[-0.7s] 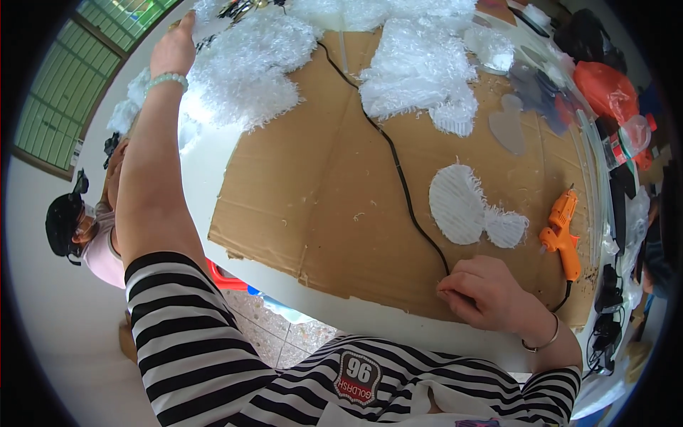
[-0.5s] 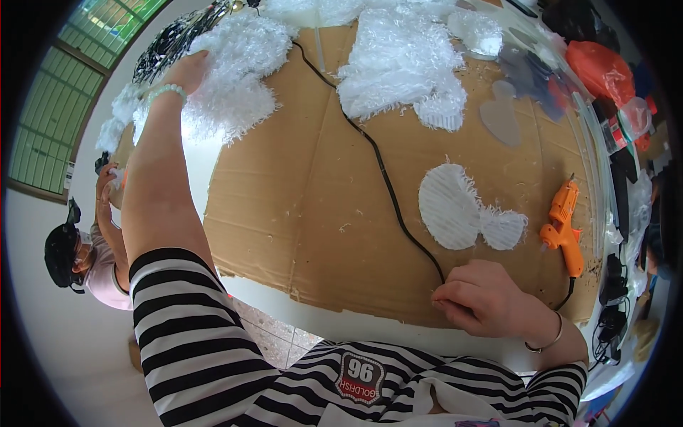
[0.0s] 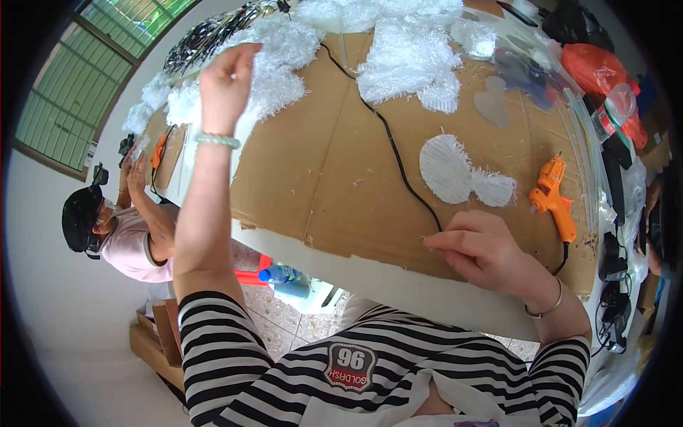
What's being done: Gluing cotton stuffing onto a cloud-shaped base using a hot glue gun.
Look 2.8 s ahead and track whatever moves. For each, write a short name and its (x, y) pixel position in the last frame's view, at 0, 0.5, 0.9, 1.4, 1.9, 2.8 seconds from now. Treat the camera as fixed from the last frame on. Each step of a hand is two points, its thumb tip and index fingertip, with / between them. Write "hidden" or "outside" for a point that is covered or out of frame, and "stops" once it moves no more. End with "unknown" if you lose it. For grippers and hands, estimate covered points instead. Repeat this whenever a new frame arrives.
tiny white fiber scrap: hidden (498, 173) (475, 179) (478, 181) (464, 180) (475, 172)
left hand: (253, 54)/(257, 48) (492, 176)/(503, 170) (477, 183)/(487, 172) (475, 187)/(491, 178) (455, 168)/(461, 166) (466, 173)/(471, 169)
right hand: (444, 251)/(436, 243) (501, 174)/(485, 192) (482, 183)/(475, 187) (483, 179)/(483, 180) (469, 178)/(462, 192) (481, 170)/(478, 184)

